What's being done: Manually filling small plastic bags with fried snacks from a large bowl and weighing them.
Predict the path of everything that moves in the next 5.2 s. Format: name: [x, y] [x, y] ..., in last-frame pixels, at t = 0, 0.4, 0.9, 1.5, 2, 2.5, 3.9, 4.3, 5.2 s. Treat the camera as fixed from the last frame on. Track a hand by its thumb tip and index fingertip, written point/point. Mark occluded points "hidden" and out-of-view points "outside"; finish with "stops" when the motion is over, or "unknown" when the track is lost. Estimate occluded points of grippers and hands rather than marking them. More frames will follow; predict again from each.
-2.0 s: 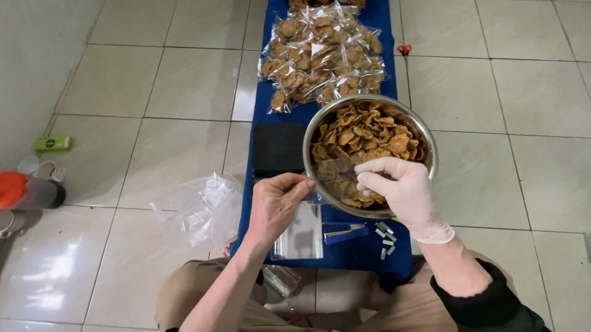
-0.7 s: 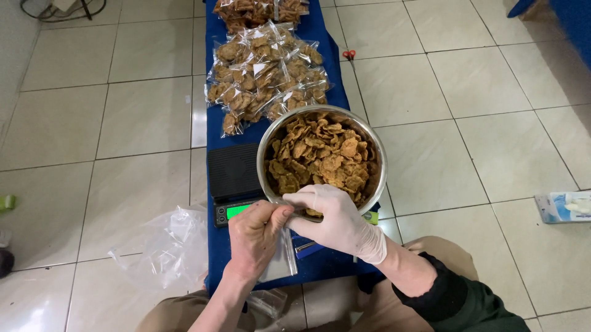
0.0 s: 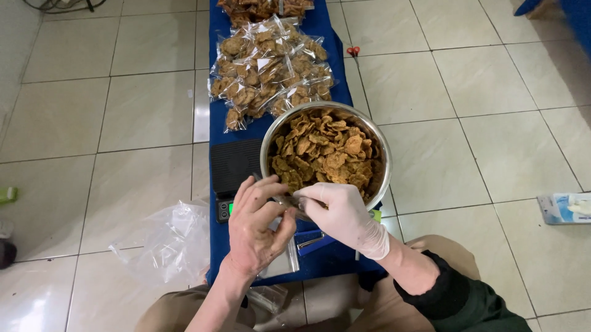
small clear plastic bag: [290, 203] [276, 202] [255, 189] [249, 190] [249, 192] [248, 193] [247, 188] [269, 190] [275, 197]
fried snack chip: hidden hidden hidden hidden hidden hidden [292, 170] [296, 176] [285, 191]
left hand: [291, 208]/[287, 215] [274, 200]/[270, 213] [247, 189]/[245, 206] [241, 191]/[239, 205] [242, 192]/[241, 205] [239, 192]/[239, 204] [238, 188]/[239, 196] [258, 190]/[258, 198] [276, 199]/[273, 208]
right hand: [305, 198]/[294, 196] [327, 167]/[320, 162] [339, 184]/[337, 185] [319, 184]/[324, 181] [297, 185]/[296, 185] [326, 174]/[314, 172] [295, 175]/[290, 163] [295, 189]/[290, 166] [285, 196]/[276, 186]

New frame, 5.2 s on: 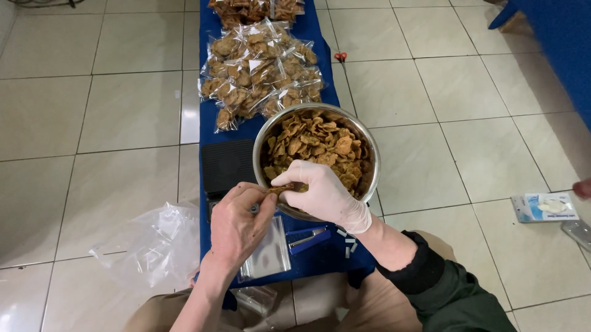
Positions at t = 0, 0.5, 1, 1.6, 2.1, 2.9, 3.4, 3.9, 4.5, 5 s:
small clear plastic bag: [272, 194] [276, 197] [273, 199] [270, 201] [274, 202] [274, 206] [282, 204] [282, 188] [270, 183] [270, 183]
fried snack chip: [281, 188] [282, 192] [275, 198] [274, 202] [274, 206] [277, 207] [279, 208] [279, 190] [266, 186] [265, 186]
left hand: [272, 196]/[269, 205] [276, 209]/[273, 203] [286, 209]/[279, 189] [289, 211]/[275, 182] [296, 218]/[289, 198] [291, 218]/[293, 196] [295, 217]/[298, 201] [291, 200]/[289, 184] [281, 194]/[275, 177] [279, 195]/[275, 178]
right hand: [282, 193]/[272, 183] [285, 193]/[277, 180] [285, 199]/[273, 183] [282, 207]/[270, 200] [287, 203]/[274, 198] [285, 210]/[276, 210] [291, 204]/[285, 206] [338, 169]/[328, 160] [351, 173]/[346, 173] [337, 184]/[335, 182]

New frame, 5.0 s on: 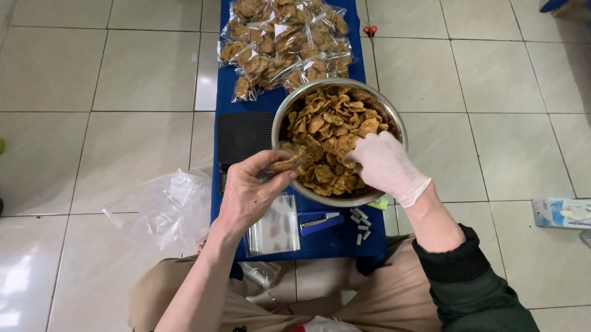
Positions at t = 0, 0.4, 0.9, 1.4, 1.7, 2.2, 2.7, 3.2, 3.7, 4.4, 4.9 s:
small clear plastic bag: [290, 161] [301, 165] [310, 174] [310, 175] [312, 183] [313, 185] [315, 178] [281, 154] [270, 151] [263, 150] [251, 144]
fried snack chip: [284, 164] [294, 168] [305, 177] [303, 180] hidden hidden hidden hidden hidden hidden hidden
fried snack chip: hidden hidden [337, 160] [334, 159] [318, 173] [313, 182] hidden hidden hidden hidden hidden
left hand: [299, 175]/[296, 157] [306, 179]/[304, 161] [313, 187]/[311, 163] [312, 192]/[311, 162] [320, 198]/[321, 171] [331, 198]/[328, 183] [328, 196]/[326, 169] [297, 173]/[289, 146] [286, 166]/[279, 141] [281, 163]/[272, 140] [268, 157]/[258, 133]
right hand: [356, 168]/[354, 166] [345, 165]/[346, 161] [340, 155]/[344, 150] [340, 155]/[343, 154] [328, 167]/[330, 168] [320, 176]/[322, 178] [319, 173]/[316, 169] [342, 175]/[338, 171] [322, 180]/[332, 173] [320, 167]/[320, 167] [299, 147]/[295, 147]

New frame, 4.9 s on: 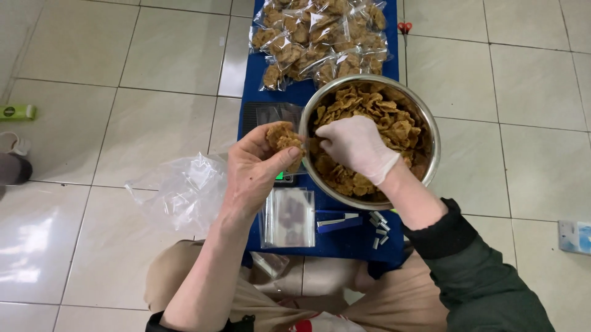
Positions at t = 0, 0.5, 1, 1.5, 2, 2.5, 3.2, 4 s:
small clear plastic bag: [284, 136] [275, 134] [287, 139] [289, 141] [297, 144] [341, 179] [341, 184] [330, 181]
fried snack chip: hidden hidden hidden hidden hidden [383, 142] [344, 184] hidden
left hand: [300, 151]/[291, 124] [295, 148]/[285, 122] [306, 154]/[297, 129] [307, 156]/[298, 131] [316, 160]/[308, 134] [349, 196]/[348, 166] [353, 201]/[354, 176] [348, 196]/[342, 167]
right hand: [325, 142]/[322, 141] [348, 141]/[347, 137] [356, 147]/[356, 142] [390, 140]/[387, 134] [390, 161]/[387, 157] [390, 142]/[393, 125] [353, 179]/[344, 181] [338, 175]/[336, 173]

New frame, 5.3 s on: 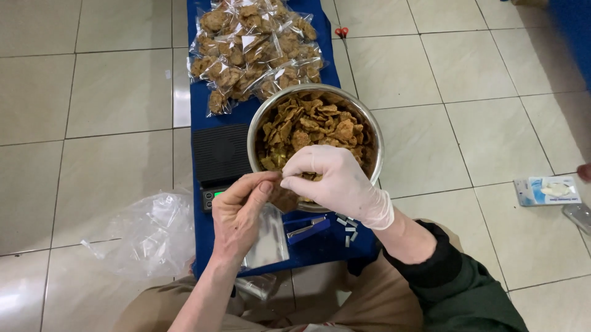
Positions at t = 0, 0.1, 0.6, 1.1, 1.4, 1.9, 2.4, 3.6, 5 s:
small clear plastic bag: [284, 194] [286, 192] [291, 203] [294, 194] [294, 199] [262, 162] [203, 143] [215, 151] [214, 152]
left hand: [270, 181]/[278, 175] [279, 187]/[281, 179] [272, 187]/[280, 185] [276, 186]/[280, 180] [269, 189]/[273, 183] [233, 163]/[233, 160] [173, 146]/[173, 143] [189, 160]/[196, 154] [186, 144]/[176, 161]
right hand: [284, 182]/[279, 177] [286, 177]/[286, 187] [283, 178]/[293, 185] [283, 176]/[288, 185] [284, 175]/[286, 181] [291, 167]/[288, 159] [319, 138]/[309, 135] [334, 152]/[325, 147] [329, 145]/[323, 139]

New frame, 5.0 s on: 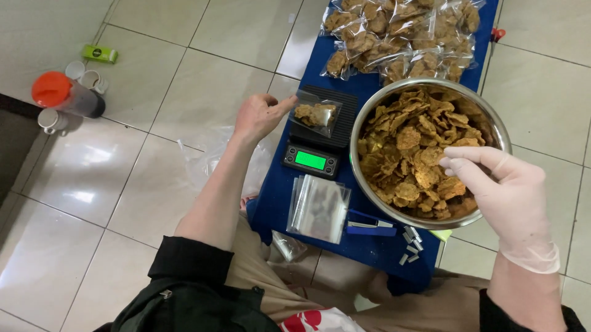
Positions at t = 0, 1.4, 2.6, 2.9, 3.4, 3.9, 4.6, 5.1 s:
small clear plastic bag: [316, 113] [344, 118] [347, 119] [349, 124] [358, 131] [382, 151] [391, 170] [389, 167]
fried snack chip: hidden hidden hidden hidden hidden [433, 143] [402, 170] hidden
left hand: [297, 96]/[278, 107] [323, 112]/[323, 111] [363, 139]/[361, 116] [364, 142]/[361, 121] [372, 150]/[372, 128] [378, 171]/[383, 140] [389, 186]/[403, 159] [392, 166]/[395, 148]
right hand: [452, 162]/[448, 152] [407, 167]/[411, 132] [390, 182]/[393, 193] [380, 186]/[386, 197] [371, 184]/[371, 185] [439, 147]/[439, 137] [424, 181]/[434, 139] [405, 158]/[402, 148]

